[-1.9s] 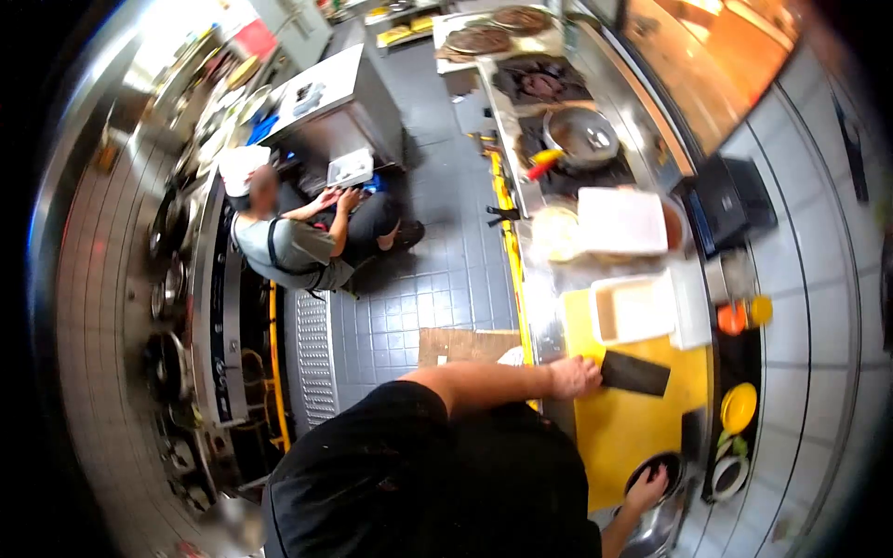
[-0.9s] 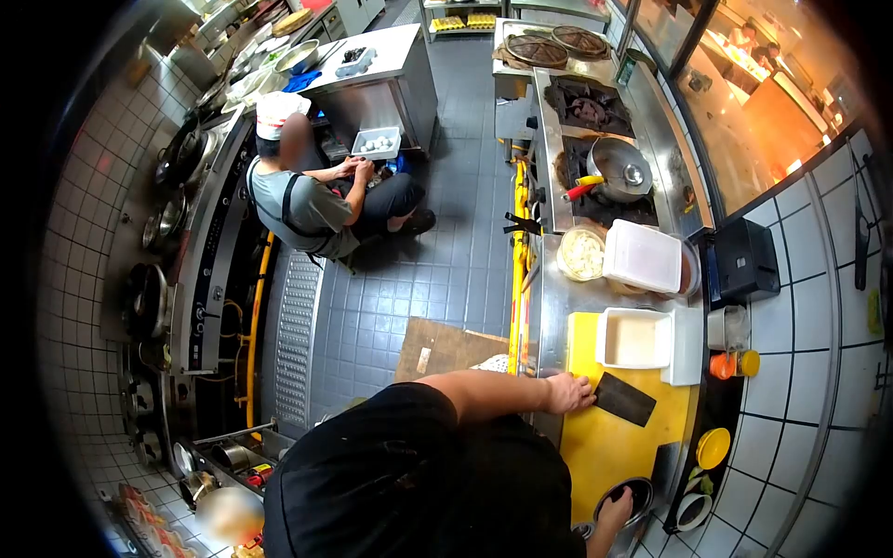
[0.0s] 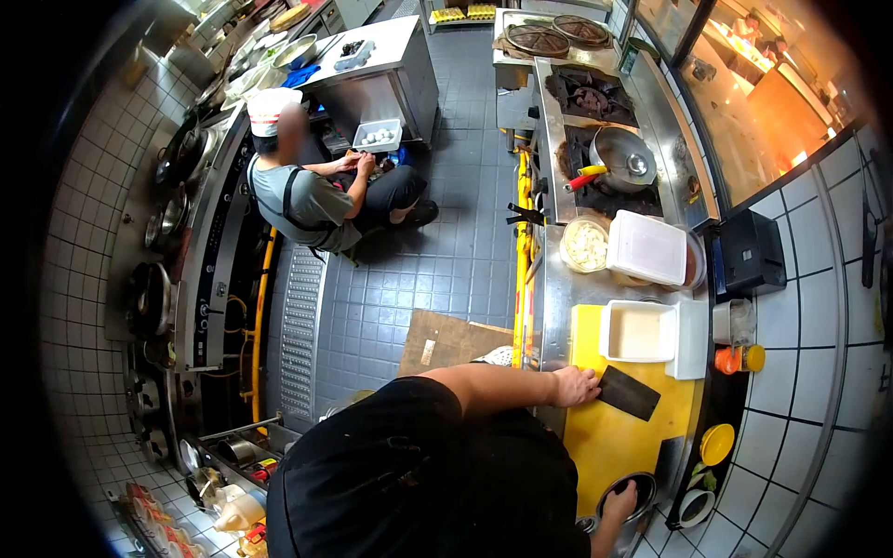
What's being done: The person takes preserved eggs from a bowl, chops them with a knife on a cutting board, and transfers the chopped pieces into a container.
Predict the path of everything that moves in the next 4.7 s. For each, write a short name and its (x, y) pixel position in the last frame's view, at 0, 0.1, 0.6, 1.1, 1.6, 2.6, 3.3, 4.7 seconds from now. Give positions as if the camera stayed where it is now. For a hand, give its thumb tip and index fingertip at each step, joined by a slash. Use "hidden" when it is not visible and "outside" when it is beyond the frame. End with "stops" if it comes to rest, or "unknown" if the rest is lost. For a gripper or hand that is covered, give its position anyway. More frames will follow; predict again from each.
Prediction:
cleaver: (628, 392) (628, 392) (628, 393) (638, 385) (633, 397) (621, 404) (625, 396) (620, 420)
dark preserved egg: hidden hidden hidden hidden (639, 475) (633, 462) (624, 410) (617, 417)
left hand: (583, 397)/(597, 388) (583, 398)/(596, 389) (583, 397)/(597, 389) (582, 384)/(607, 379) (574, 397)/(603, 391) (578, 408)/(587, 393) (576, 386)/(610, 383) (573, 401)/(606, 412)
right hand: (614, 489)/(630, 482) (614, 488)/(630, 481) (614, 489)/(628, 485) (650, 482)/(657, 478) (641, 483)/(643, 472) (637, 470)/(635, 455) (619, 418)/(624, 406) (601, 427)/(612, 422)

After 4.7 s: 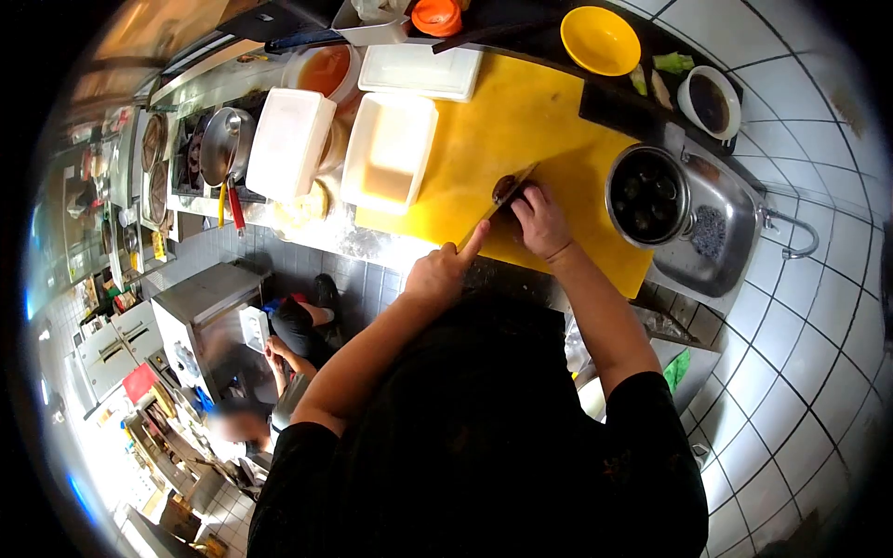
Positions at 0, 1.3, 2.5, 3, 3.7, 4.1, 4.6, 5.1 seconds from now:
cleaver: (507, 197) (465, 189) (489, 167) (506, 198) (518, 198) (523, 203) (513, 212) (478, 193)
dark preserved egg: (508, 191) (488, 172) (496, 172) (511, 193) (519, 197) (521, 201) (511, 191) (509, 185)
left hand: (453, 267)/(481, 222) (423, 262)/(445, 214) (443, 245)/(461, 197) (442, 271)/(473, 228) (453, 271)/(483, 225) (459, 269)/(487, 226) (451, 270)/(479, 231) (436, 266)/(447, 220)
right hand: (515, 217)/(512, 201) (497, 189)/(484, 173) (506, 195)/(500, 183) (524, 215)/(521, 199) (532, 221)/(531, 207) (532, 223)/(534, 210) (569, 220)/(573, 209) (520, 194)/(536, 179)

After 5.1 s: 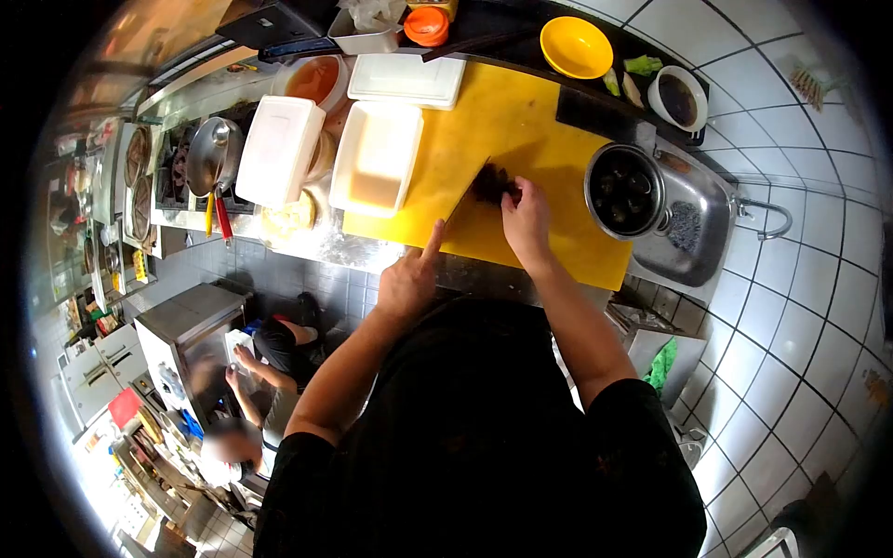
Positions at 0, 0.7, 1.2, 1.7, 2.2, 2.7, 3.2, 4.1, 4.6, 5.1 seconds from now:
cleaver: (465, 194) (421, 193) (430, 196) (442, 195) (472, 179) (488, 177) (491, 178) (499, 175) (505, 174) (515, 189)
dark preserved egg: (494, 184) (482, 175) (495, 181) (503, 180) (504, 174) (504, 171) (507, 168) (516, 182) (519, 180) (523, 183)
left hand: (426, 267)/(436, 220) (396, 275)/(396, 232) (404, 274)/(404, 234) (413, 268)/(414, 228) (435, 255)/(449, 209) (441, 252)/(463, 207) (442, 248)/(465, 203) (441, 250)/(469, 205) (450, 245)/(478, 202) (446, 249)/(485, 207)
right hand: (504, 195)/(518, 180) (470, 179)/(490, 156) (491, 190)/(501, 157) (503, 193)/(507, 167) (508, 175)/(515, 164) (509, 178)/(507, 168) (515, 181)/(512, 175) (510, 198)/(527, 177) (521, 205)/(525, 186) (524, 197)/(526, 186)

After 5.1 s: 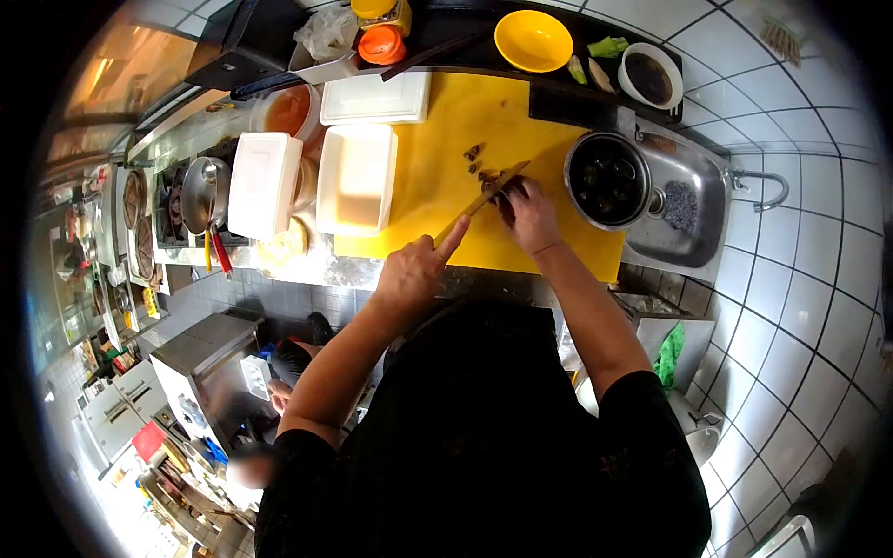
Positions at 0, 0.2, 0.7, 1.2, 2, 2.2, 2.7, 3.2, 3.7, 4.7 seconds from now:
cleaver: (490, 194) (492, 187) (498, 180) (500, 187) (508, 185) (515, 182) (513, 186) (517, 189) (522, 198) (480, 229)
left hand: (430, 262)/(462, 216) (426, 259)/(459, 212) (435, 246)/(468, 205) (435, 255)/(469, 213) (449, 251)/(481, 207) (449, 256)/(482, 212) (454, 252)/(485, 209) (457, 259)/(486, 216) (465, 266)/(492, 222) (445, 284)/(467, 250)
right hand: (504, 200)/(504, 189) (503, 202)/(502, 190) (504, 202)/(504, 190) (505, 208)/(505, 192) (514, 214)/(513, 195) (514, 211)/(516, 197) (517, 216)/(520, 205) (519, 222)/(521, 206) (524, 236)/(526, 224) (501, 236)/(502, 226)

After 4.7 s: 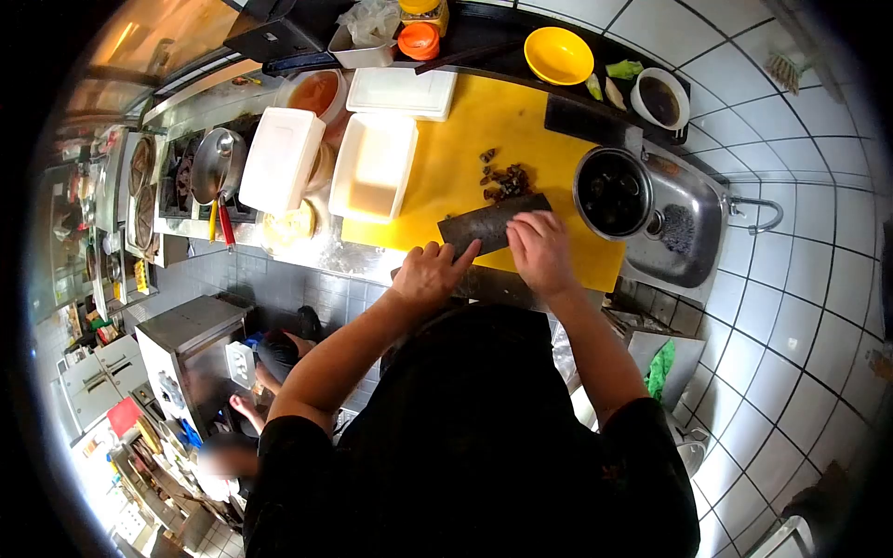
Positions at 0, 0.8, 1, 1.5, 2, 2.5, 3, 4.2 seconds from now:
cleaver: (491, 225) (491, 174) (498, 169) (498, 191) (470, 200) (513, 192) (340, 174) (467, 194)
dark preserved egg: (508, 181) (515, 188) (517, 186) (515, 194) (500, 192) (518, 188) (353, 168) (376, 171)
left hand: (452, 274)/(477, 243) (495, 248)/(487, 209) (483, 245)/(482, 207) (451, 242)/(457, 226) (465, 254)/(453, 259) (498, 247)/(483, 247) (351, 238)/(340, 245) (431, 259)/(442, 214)
right hand: (512, 232)/(514, 223) (514, 239)/(551, 198) (505, 236)/(547, 193) (488, 223)/(538, 178) (486, 192)/(516, 155) (501, 181)/(517, 158) (341, 158)/(337, 137) (605, 209)/(611, 184)

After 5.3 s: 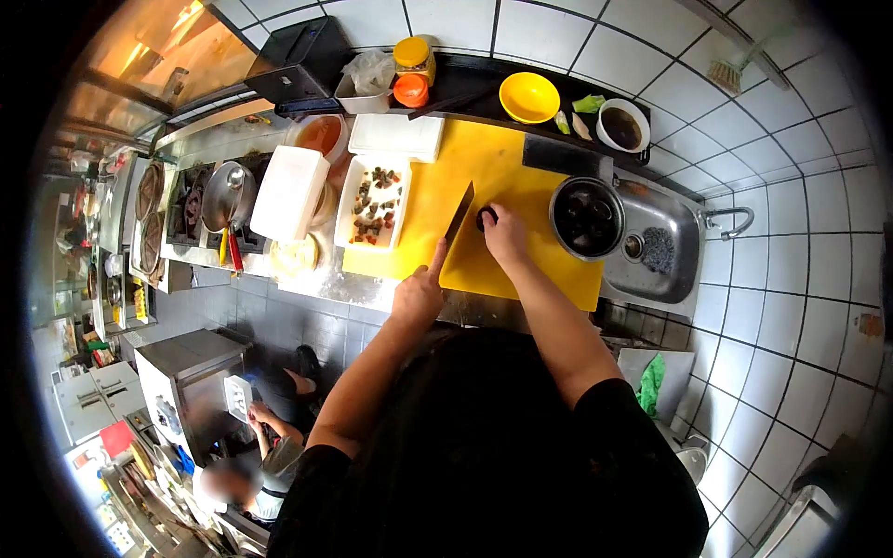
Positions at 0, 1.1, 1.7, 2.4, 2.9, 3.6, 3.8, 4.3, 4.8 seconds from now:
cleaver: (458, 218) (469, 230) (476, 226) (495, 217) (491, 225) (448, 221) (461, 220) (466, 231) (470, 221)
left hand: (435, 287)/(438, 240) (444, 285)/(444, 242) (447, 284)/(451, 239) (462, 292)/(472, 243) (456, 296)/(467, 249) (428, 294)/(431, 251) (430, 295)/(441, 250) (435, 293)/(451, 250) (438, 289)/(450, 246)
right hand: (483, 213)/(493, 203) (490, 218)/(496, 211) (493, 217)/(499, 212) (501, 222)/(508, 221) (504, 227)/(513, 214) (497, 213)/(506, 193) (485, 214)/(494, 203) (482, 208)/(485, 203) (486, 214)/(492, 209)

